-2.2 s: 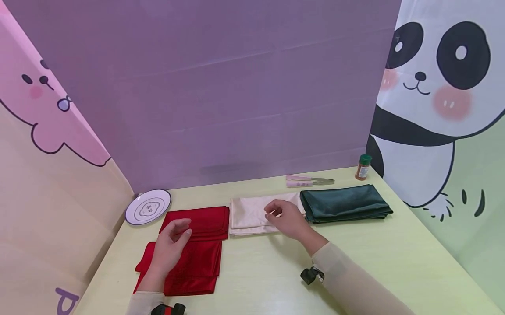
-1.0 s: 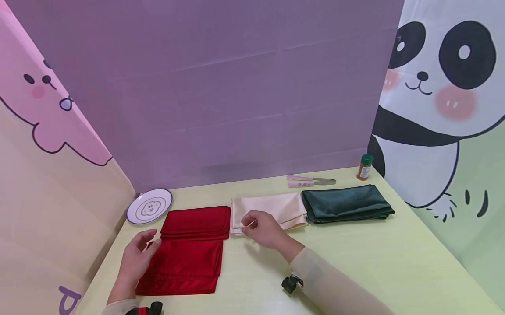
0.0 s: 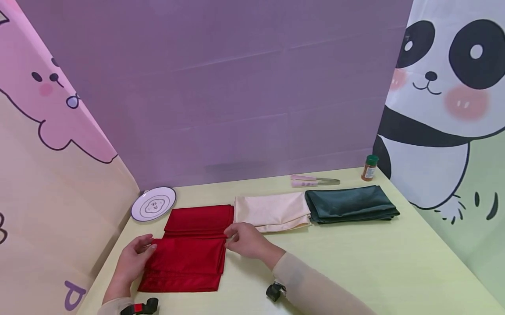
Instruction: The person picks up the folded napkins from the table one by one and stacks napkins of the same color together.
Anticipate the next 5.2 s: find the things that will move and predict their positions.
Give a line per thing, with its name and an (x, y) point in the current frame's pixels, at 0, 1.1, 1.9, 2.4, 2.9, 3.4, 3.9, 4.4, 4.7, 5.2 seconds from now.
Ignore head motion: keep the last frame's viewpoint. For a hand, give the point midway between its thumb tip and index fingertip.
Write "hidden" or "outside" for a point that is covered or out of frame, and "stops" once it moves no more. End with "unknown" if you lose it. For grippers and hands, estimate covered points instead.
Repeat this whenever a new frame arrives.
red satin folded napkin: (185, 265) (185, 266) (186, 264) (187, 264) (188, 266) (192, 257) (196, 254) (199, 255) (200, 254) (199, 250)
left hand: (168, 237) (170, 247) (168, 237) (167, 236) (169, 235) (172, 234) (176, 234) stops
right hand: (236, 238) (236, 242) (236, 242) (235, 241) (236, 250) (238, 237) (240, 228) stops

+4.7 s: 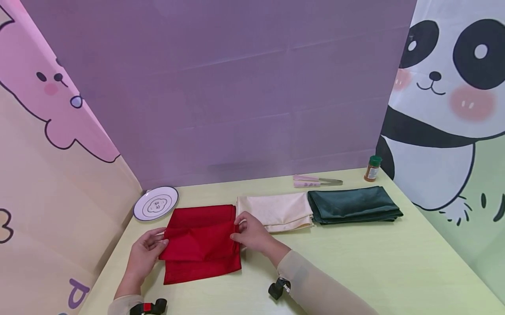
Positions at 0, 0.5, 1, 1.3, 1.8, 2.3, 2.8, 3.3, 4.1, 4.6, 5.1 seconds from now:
red satin folded napkin: (201, 253) (201, 249) (201, 245) (201, 241) (201, 237) (199, 232) (198, 228) stops
left hand: (180, 231) (178, 230) (181, 225) (181, 224) (182, 221) (181, 216) (180, 211) (180, 208) (180, 208) (180, 212) (181, 213)
right hand: (244, 228) (242, 228) (242, 225) (241, 222) (240, 218) (239, 216) (237, 212) stops

